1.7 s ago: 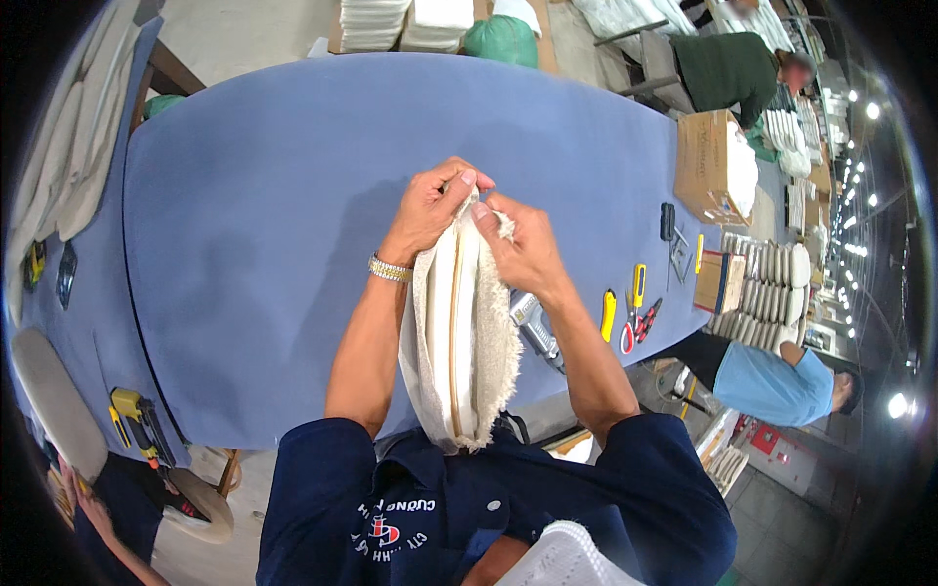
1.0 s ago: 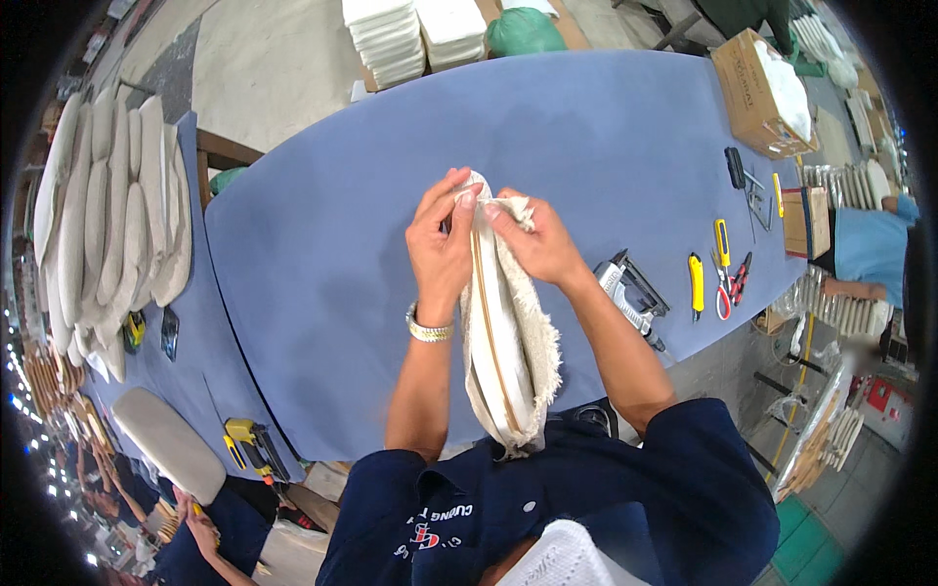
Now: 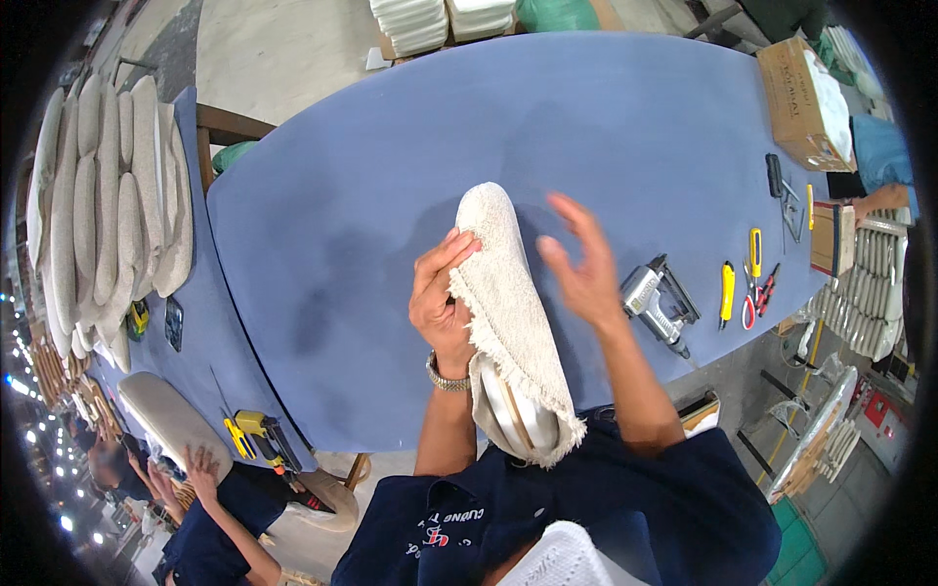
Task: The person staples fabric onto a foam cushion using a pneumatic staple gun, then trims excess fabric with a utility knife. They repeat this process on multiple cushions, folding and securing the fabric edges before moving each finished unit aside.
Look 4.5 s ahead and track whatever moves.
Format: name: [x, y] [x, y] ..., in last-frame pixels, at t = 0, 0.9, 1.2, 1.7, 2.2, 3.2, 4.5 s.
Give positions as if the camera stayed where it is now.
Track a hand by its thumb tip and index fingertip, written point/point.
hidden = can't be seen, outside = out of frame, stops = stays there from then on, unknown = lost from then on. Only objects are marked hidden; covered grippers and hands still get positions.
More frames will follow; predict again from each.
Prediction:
beige fabric-covered cushion: [510, 319] [541, 318] [533, 306] [532, 303] [526, 299] [515, 283] [650, 432]
silver pneumatic staple gun: [657, 300] [627, 277] [589, 264] [592, 257] [593, 271] [609, 250] [726, 409]
left hand: [481, 272]/[473, 244] [519, 274]/[519, 244] [522, 257]/[518, 232] [534, 148]/[554, 190] [508, 157]/[541, 189] [518, 147]/[550, 173] [659, 421]/[618, 380]
right hand: [544, 241]/[553, 201] [617, 297]/[596, 220] [589, 296]/[561, 209] [594, 301]/[553, 202] [585, 302]/[552, 207] [578, 274]/[545, 183] [744, 304]/[753, 261]

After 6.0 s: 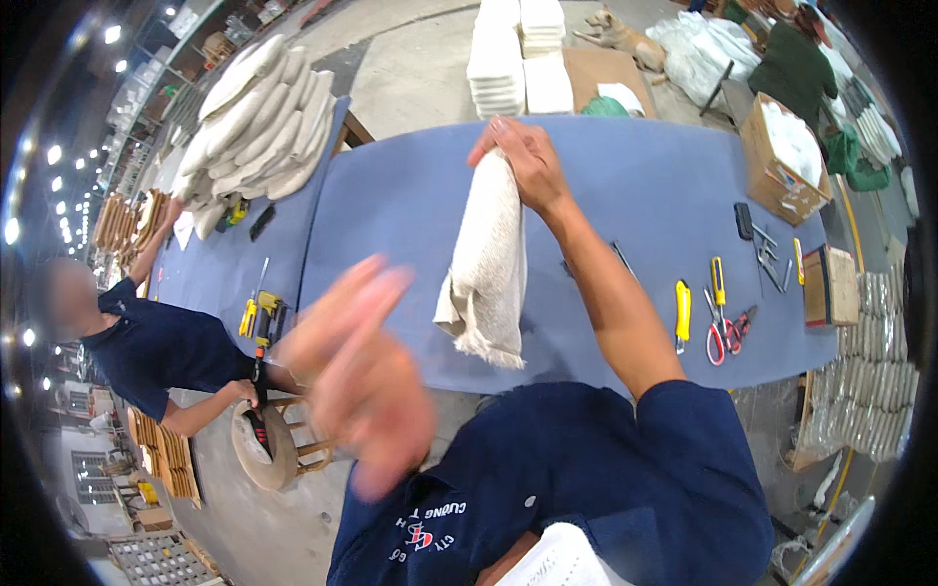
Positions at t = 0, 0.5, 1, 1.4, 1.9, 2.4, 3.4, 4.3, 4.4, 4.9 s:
beige fabric-covered cushion: [490, 256] [498, 257] [508, 262] [519, 243] [456, 240] [461, 222] [486, 244] [439, 361] [440, 358] [473, 345]
right hand: [488, 124]/[471, 162] [511, 127]/[488, 159] [533, 130]/[501, 161] [537, 121]/[498, 149] [439, 119]/[428, 156] [437, 135]/[434, 149] [472, 159]/[442, 145] [568, 265]/[549, 273] [577, 257]/[554, 268] [562, 276]/[562, 269]

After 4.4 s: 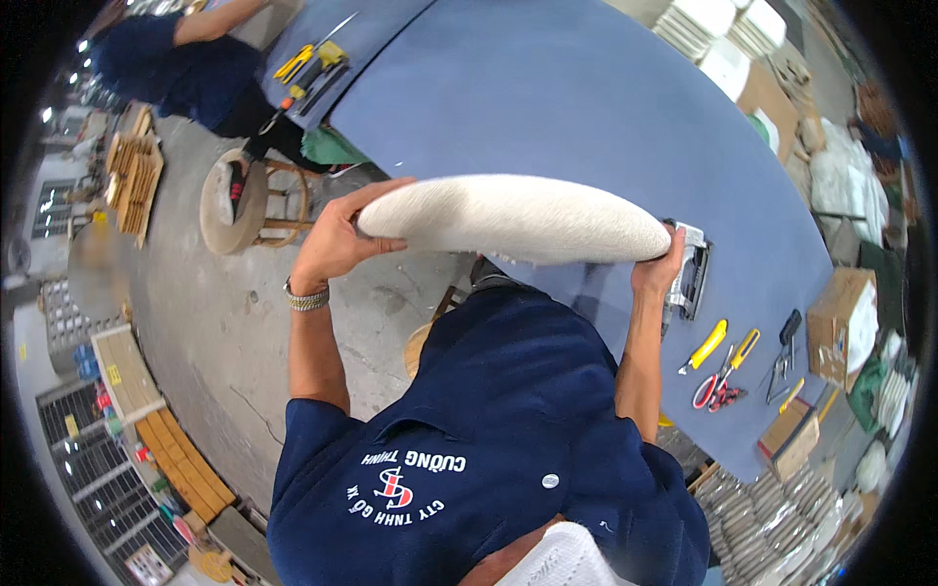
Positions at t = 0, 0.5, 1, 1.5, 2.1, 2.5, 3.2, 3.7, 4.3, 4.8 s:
beige fabric-covered cushion: [513, 220] [538, 226] [532, 209] [545, 218] [559, 202] [531, 195] [530, 208] [532, 190] [533, 204] [538, 211]
left hand: [406, 253]/[413, 185] [486, 193]/[486, 172] [539, 166]/[533, 168] [608, 184]/[592, 185] [607, 178]/[586, 183] [558, 177]/[542, 191] [552, 170]/[531, 175] [546, 158]/[527, 158] [547, 164]/[526, 172] [549, 165]/[526, 171]
right hand: [683, 231]/[657, 222] [662, 235]/[663, 228] [647, 203]/[647, 199] [647, 204]/[640, 201] [557, 170]/[555, 178] [563, 171]/[557, 175] [610, 236]/[618, 236] [568, 219]/[565, 212] [579, 216]/[563, 213] [559, 203]/[565, 212]

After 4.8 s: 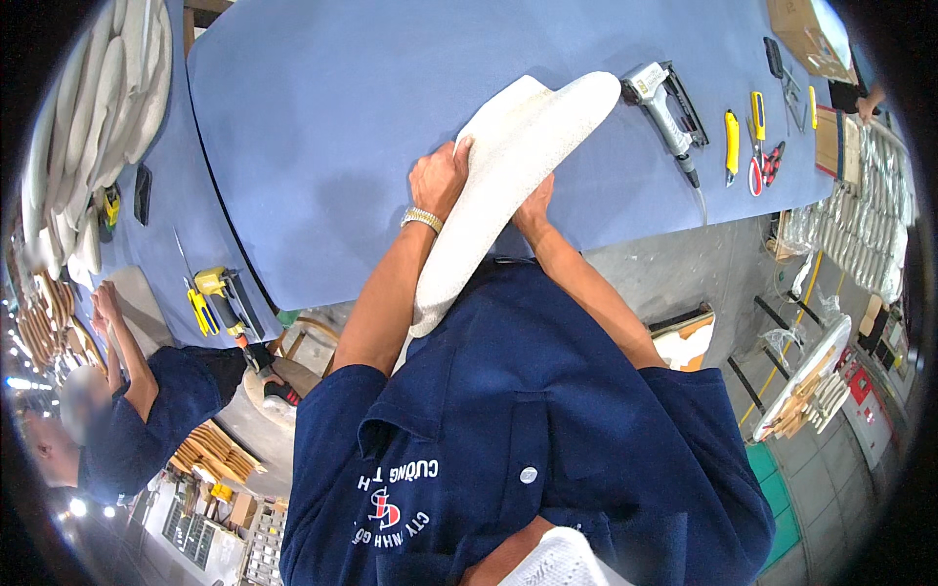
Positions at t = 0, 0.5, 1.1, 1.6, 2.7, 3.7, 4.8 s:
beige fabric-covered cushion: [501, 179] [495, 171] [472, 184] [612, 232] [533, 41] [535, 82] [558, 264]
left hand: [468, 140]/[453, 160] [467, 139]/[449, 152] [373, 246]/[420, 208] [607, 256]/outside unknown
right hand: [508, 152]/[516, 146] [539, 141]/[524, 142] [508, 124]/[518, 70] [733, 57]/outside outside [621, 14]/[609, 22] [662, 185]/[638, 172]

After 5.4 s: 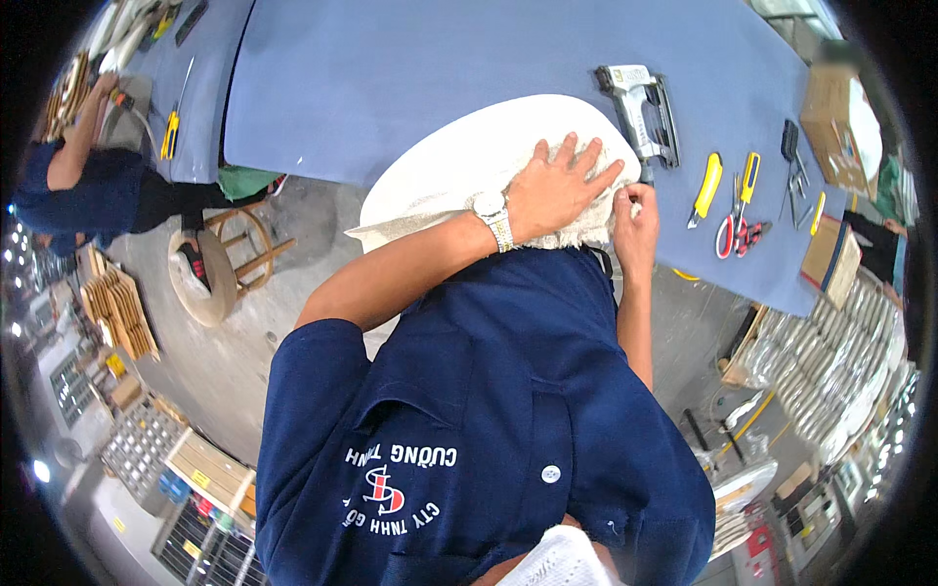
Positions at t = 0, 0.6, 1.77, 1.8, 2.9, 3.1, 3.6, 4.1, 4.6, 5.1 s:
beige fabric-covered cushion: [491, 183] [488, 190] [491, 190] [491, 190] [503, 185] [510, 174] [551, 177] [549, 165] [563, 158] [558, 157]
left hand: [588, 194]/[618, 161] [600, 200]/[626, 169] [599, 201]/[626, 172] [599, 201]/[626, 172] [584, 207]/[612, 163] [578, 208]/[615, 158] [600, 163]/[651, 119] [595, 167]/[641, 144] [598, 147]/[634, 126] [596, 143]/[637, 113]
right hand: [623, 190]/[623, 192] [624, 202]/[632, 197] [627, 203]/[634, 199] [628, 203]/[634, 199] [620, 204]/[628, 208] [607, 188]/[618, 194] [637, 158]/[640, 162] [636, 164]/[650, 159] [632, 147]/[638, 150] [628, 123]/[622, 147]

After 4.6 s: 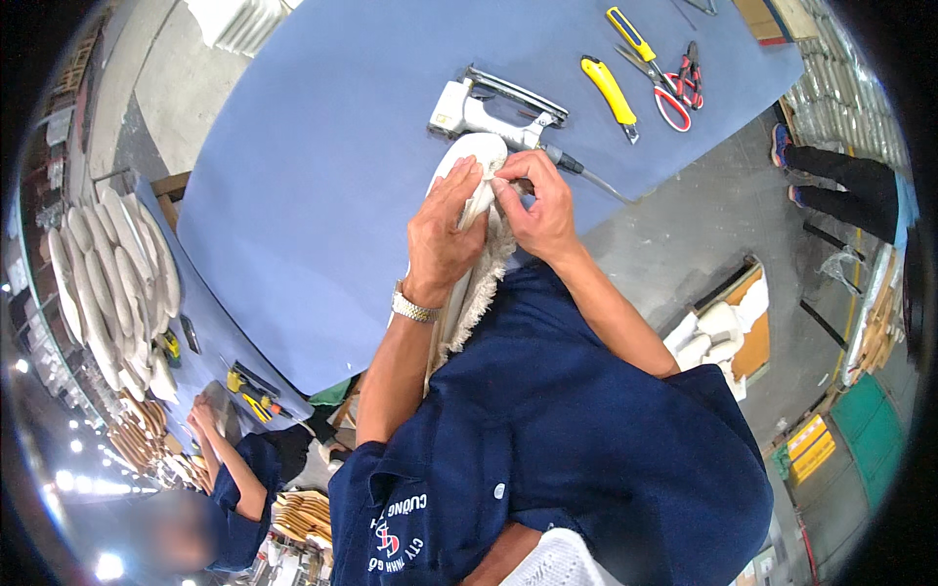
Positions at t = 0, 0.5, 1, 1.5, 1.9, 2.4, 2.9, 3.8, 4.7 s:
beige fabric-covered cushion: [462, 256] [461, 255] [462, 253] [452, 252] [453, 255] [456, 245] [457, 236] [457, 244] [451, 222]
silver pneumatic staple gun: [495, 111] [495, 111] [495, 111] [481, 95] [568, 193] [553, 214] [544, 217] [535, 214] [535, 213]
right hand: [496, 184]/[503, 177] [477, 162]/[499, 175] [494, 148]/[509, 150] [487, 114]/[489, 78] [552, 219]/[542, 144] [545, 238]/[529, 174] [536, 241]/[521, 171] [528, 231]/[518, 166] [523, 226]/[508, 165]

